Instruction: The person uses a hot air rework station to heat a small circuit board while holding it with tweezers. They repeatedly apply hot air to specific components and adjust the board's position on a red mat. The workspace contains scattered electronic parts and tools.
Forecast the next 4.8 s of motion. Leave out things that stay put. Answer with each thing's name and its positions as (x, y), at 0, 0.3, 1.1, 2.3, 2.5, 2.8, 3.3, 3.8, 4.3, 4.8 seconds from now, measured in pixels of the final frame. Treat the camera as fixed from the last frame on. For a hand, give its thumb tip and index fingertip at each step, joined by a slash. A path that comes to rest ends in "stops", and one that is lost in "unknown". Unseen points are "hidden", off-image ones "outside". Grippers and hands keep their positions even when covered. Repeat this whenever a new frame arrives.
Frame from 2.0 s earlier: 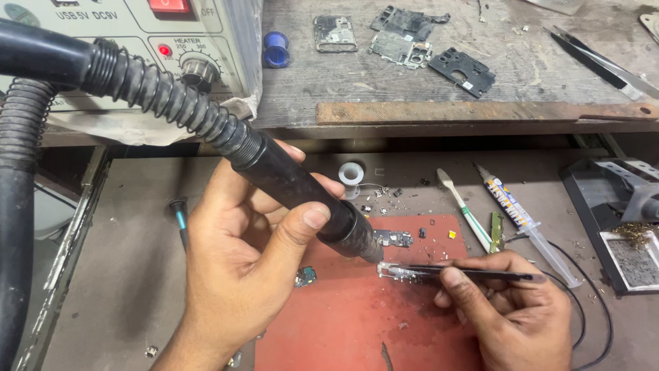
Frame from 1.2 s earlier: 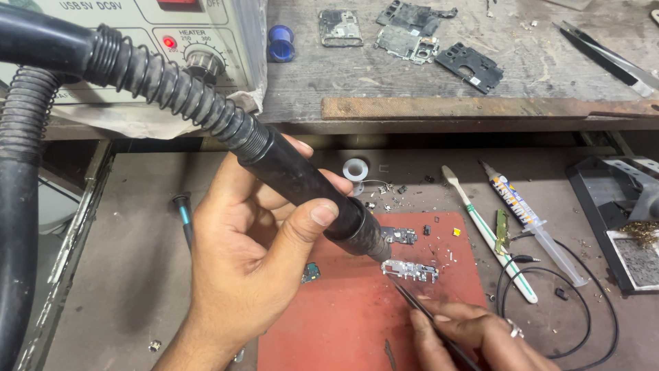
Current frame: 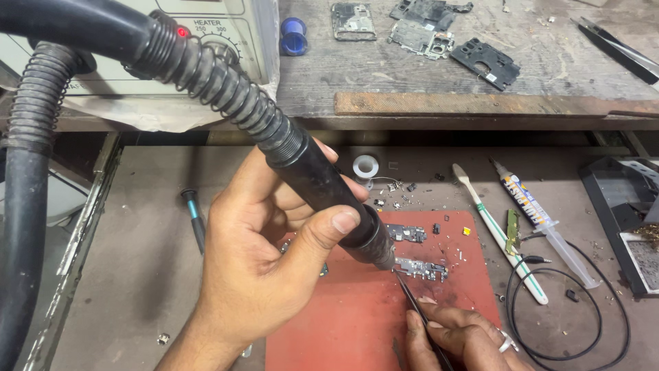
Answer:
left hand: (346, 213)/(327, 155) (346, 213)/(327, 155) (346, 215)/(327, 159) (349, 217)/(333, 160) (349, 216)/(330, 160) (351, 217)/(334, 162) stops
right hand: (415, 319)/(439, 337) (413, 320)/(436, 338) (414, 315)/(436, 334) (413, 317)/(431, 338) (413, 317)/(431, 339) (411, 315)/(429, 338) (411, 319)/(426, 335) stops

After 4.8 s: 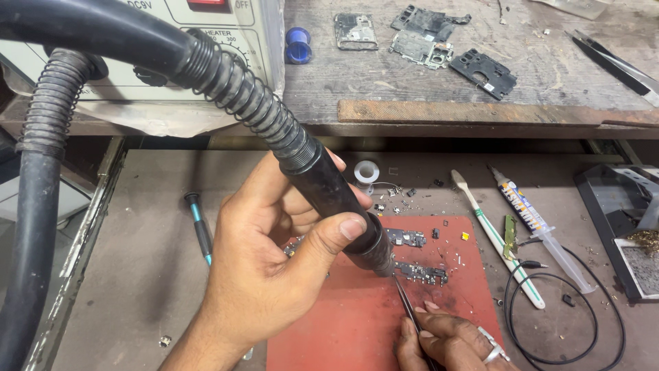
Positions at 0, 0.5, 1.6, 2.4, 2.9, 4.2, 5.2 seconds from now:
black hot air gun handpiece: (328, 195) (327, 195) (329, 195) (328, 195) (328, 194) (331, 194) (306, 186)
left hand: (354, 221)/(339, 166) (354, 221)/(339, 168) (356, 220)/(340, 168) (356, 221)/(340, 168) (356, 220)/(340, 167) (355, 221)/(340, 167) (334, 206)/(303, 164)
right hand: (412, 327)/(423, 336) (406, 318)/(427, 344) (415, 324)/(431, 343) (413, 326)/(429, 345) (416, 326)/(431, 347) (408, 329)/(426, 343) (408, 328)/(426, 344)

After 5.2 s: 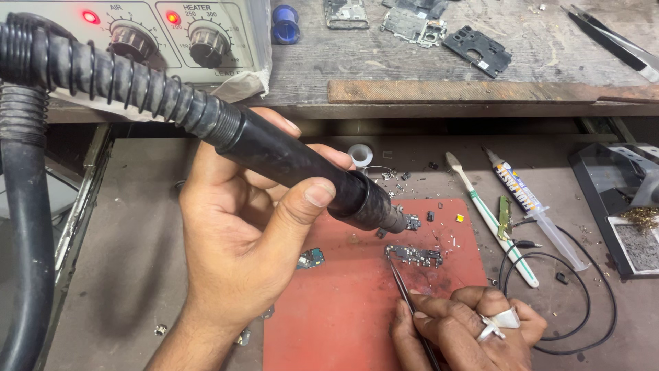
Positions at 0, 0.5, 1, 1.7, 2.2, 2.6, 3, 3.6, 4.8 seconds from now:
black hot air gun handpiece: (293, 166) (294, 169) (294, 169) (294, 170) (295, 170) (293, 171) (295, 170) (292, 170) (306, 175)
black fine-tipped tweezers: (414, 313) (413, 314) (412, 315) (411, 315) (412, 315) (410, 317) (412, 316) (412, 315) (562, 282)
right hand: (404, 310)/(422, 325) (406, 310)/(423, 327) (405, 307)/(423, 324) (407, 308)/(422, 323) (405, 307)/(422, 324) (405, 306)/(422, 323) (407, 306)/(422, 318) (406, 304)/(421, 314) (528, 284)/(533, 258)

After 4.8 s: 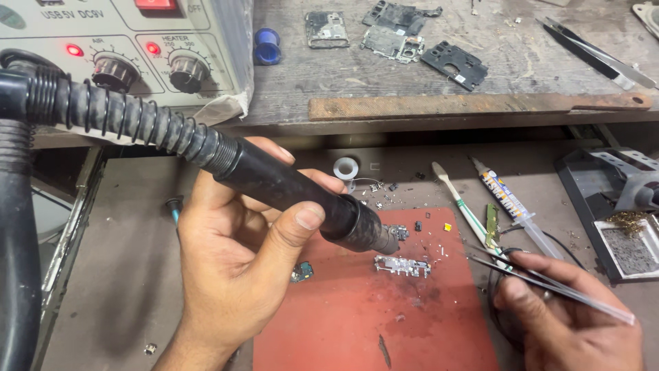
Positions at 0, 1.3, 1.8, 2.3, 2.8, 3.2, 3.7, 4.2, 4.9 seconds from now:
black fine-tipped tweezers: (551, 288) (514, 227) (515, 228) (513, 231) (514, 227) (510, 226) (508, 226) (510, 233) (517, 285)
right hand: (518, 291)/(522, 264) (504, 240)/(505, 216) (507, 240)/(507, 219) (505, 243)/(504, 224) (505, 236)/(506, 220) (500, 234)/(501, 220) (500, 237)/(501, 224) (505, 242)/(507, 226) (496, 282)/(505, 273)

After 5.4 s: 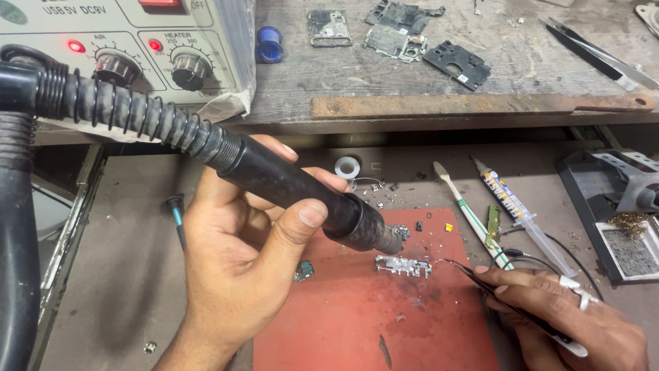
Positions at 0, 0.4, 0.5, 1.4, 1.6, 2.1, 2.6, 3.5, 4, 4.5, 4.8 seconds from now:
black fine-tipped tweezers: (513, 305) (523, 300) (538, 299) (537, 274) (536, 275) (534, 276) (531, 280) (503, 252) stops
right hand: (505, 303)/(501, 291) (511, 294)/(509, 279) (523, 292)/(520, 275) (504, 274)/(513, 263) (501, 276)/(510, 265) (500, 275)/(508, 265) (501, 277)/(508, 268) (480, 259)/(485, 245) (475, 261)/(481, 245) stops

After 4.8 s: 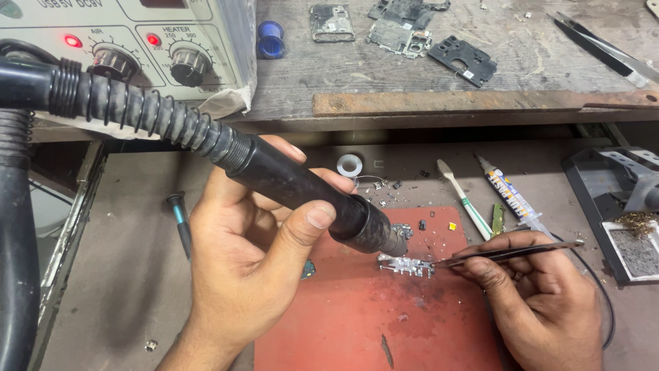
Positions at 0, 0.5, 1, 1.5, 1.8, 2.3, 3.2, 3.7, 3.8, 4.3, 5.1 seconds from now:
black hot air gun handpiece: (300, 189) (301, 190) (302, 190) (302, 190) (301, 190) (301, 190) (342, 206) stops
black fine-tipped tweezers: (505, 254) (509, 254) (507, 254) (507, 256) (506, 258) (505, 257) (520, 261) (512, 267) (512, 267) (511, 271) (506, 273)
left hand: (322, 209)/(293, 159) (324, 210)/(295, 159) (324, 210)/(295, 159) (324, 209)/(294, 158) (324, 209)/(294, 158) (324, 208)/(294, 158) (367, 228)/(344, 177) (365, 224)/(340, 175) stops
right hand: (478, 265)/(484, 247) (483, 259)/(486, 249) (482, 260)/(485, 250) (481, 261)/(487, 250) (476, 263)/(481, 251) (474, 263)/(479, 251) (489, 261)/(499, 253) (483, 267)/(490, 262) (482, 266)/(491, 262) (482, 270)/(490, 264) (477, 273)/(484, 265)

